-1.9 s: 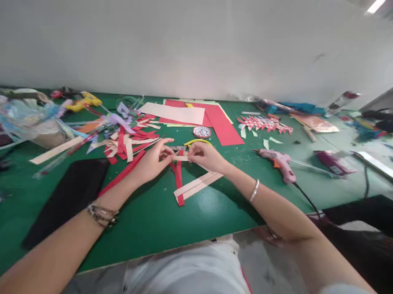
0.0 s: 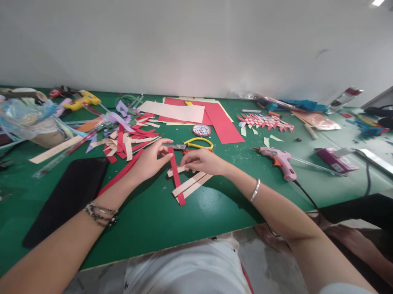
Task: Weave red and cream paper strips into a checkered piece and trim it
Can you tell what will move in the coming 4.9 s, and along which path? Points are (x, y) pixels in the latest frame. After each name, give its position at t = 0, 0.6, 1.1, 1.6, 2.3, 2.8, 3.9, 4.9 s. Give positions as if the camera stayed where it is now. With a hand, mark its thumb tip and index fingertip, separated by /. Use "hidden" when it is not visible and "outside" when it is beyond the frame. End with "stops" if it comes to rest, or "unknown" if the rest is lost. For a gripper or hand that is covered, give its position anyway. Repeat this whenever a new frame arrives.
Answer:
folded red paper strip: (176, 176) (176, 170) (178, 181) (176, 178) (173, 183) (172, 176) (173, 177) (173, 173)
cream paper strip: (186, 167) (192, 172) (189, 176) (188, 176) (184, 173) (187, 177) hidden (195, 167)
cream paper strip: (192, 181) (195, 178) (194, 184) (195, 180) (194, 180) (194, 180) (197, 173) (196, 172)
left hand: (174, 154)/(173, 144) (170, 154)/(169, 142) (177, 165)/(176, 147) (175, 161)/(172, 139) (174, 162)/(172, 138) (171, 157)/(171, 137) (184, 193)/(180, 168) (182, 196)/(181, 170)
right hand: (187, 167)/(182, 168) (187, 172)/(184, 177) (190, 182)/(180, 178) (188, 175)/(179, 176) (185, 174)/(179, 181) (186, 175)/(186, 184) (181, 187)/(181, 187) (185, 190)/(181, 190)

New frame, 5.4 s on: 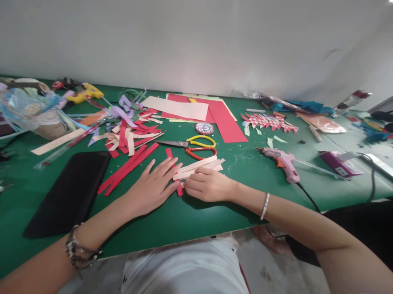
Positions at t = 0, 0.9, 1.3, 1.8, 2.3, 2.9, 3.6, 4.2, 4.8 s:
left hand: (180, 182)/(182, 167) (177, 175)/(183, 167) (178, 201)/(184, 181) (181, 183)/(183, 180) (173, 185)/(183, 180) (175, 191)/(186, 180) (177, 180)/(187, 180) (185, 194)/(185, 172) (186, 192)/(179, 177)
right hand: (188, 191)/(189, 189) (186, 195)/(184, 182) (186, 182)/(186, 183) (186, 178)/(188, 179) (191, 180)/(190, 179) (193, 184)/(191, 181) (197, 184)/(191, 181) (193, 188)/(188, 181) (192, 186)/(198, 188)

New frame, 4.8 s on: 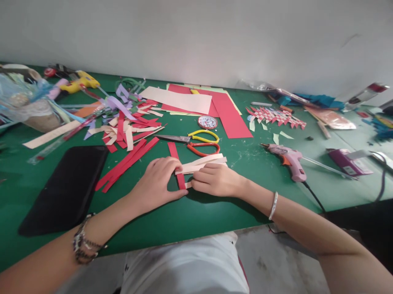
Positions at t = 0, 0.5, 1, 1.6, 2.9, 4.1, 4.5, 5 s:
left hand: (187, 189)/(180, 174) (187, 189)/(184, 188) (187, 189)/(181, 188) (171, 209)/(182, 196) (167, 207)/(179, 190) stops
right hand: (193, 184)/(200, 186) (193, 184)/(197, 185) (195, 184)/(198, 186) (197, 184)/(194, 186) (191, 169)/(186, 171) (203, 170)/(201, 171) (205, 170)/(196, 168) (189, 165)/(188, 164)

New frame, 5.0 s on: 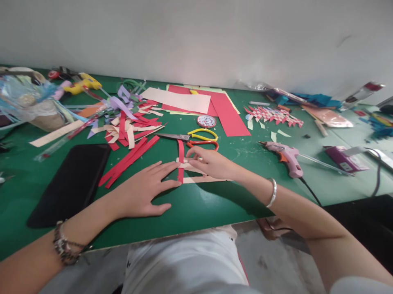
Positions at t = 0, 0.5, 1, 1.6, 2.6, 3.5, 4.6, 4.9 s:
right hand: (189, 162)/(187, 161) (192, 170)/(186, 164) (182, 164)/(185, 162) (196, 166)/(196, 167) (193, 167)/(206, 173) (203, 168)/(206, 174) (208, 168)/(207, 164) (214, 169)/(210, 169)

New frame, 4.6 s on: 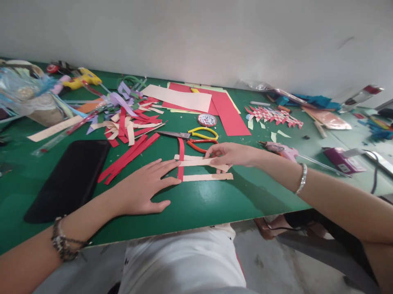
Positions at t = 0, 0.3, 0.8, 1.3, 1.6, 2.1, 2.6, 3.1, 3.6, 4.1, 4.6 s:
cream paper strip: (203, 163) (203, 162) (203, 162) (202, 165) (202, 168) (202, 169) (201, 170) (201, 172) (201, 171) (201, 170) (202, 174)
right hand: (208, 166)/(207, 162) (214, 167)/(210, 167) (200, 172)/(198, 163) (189, 161)/(194, 169) (192, 166)/(199, 173) (188, 169)/(195, 176) (187, 169)/(194, 175) (190, 171)/(193, 177) (193, 169)/(200, 173) (194, 157)/(194, 158) (193, 163)/(191, 160)

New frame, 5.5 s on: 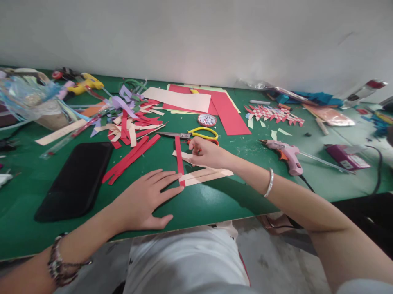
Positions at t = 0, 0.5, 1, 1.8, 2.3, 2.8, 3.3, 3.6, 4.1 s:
right hand: (189, 160)/(190, 151) (199, 165)/(187, 151) (193, 168)/(185, 155) (199, 169)/(187, 160) (192, 163)/(188, 161) (187, 166)/(189, 167) (192, 167)/(193, 170) (192, 165)/(188, 164) (190, 164)/(186, 163)

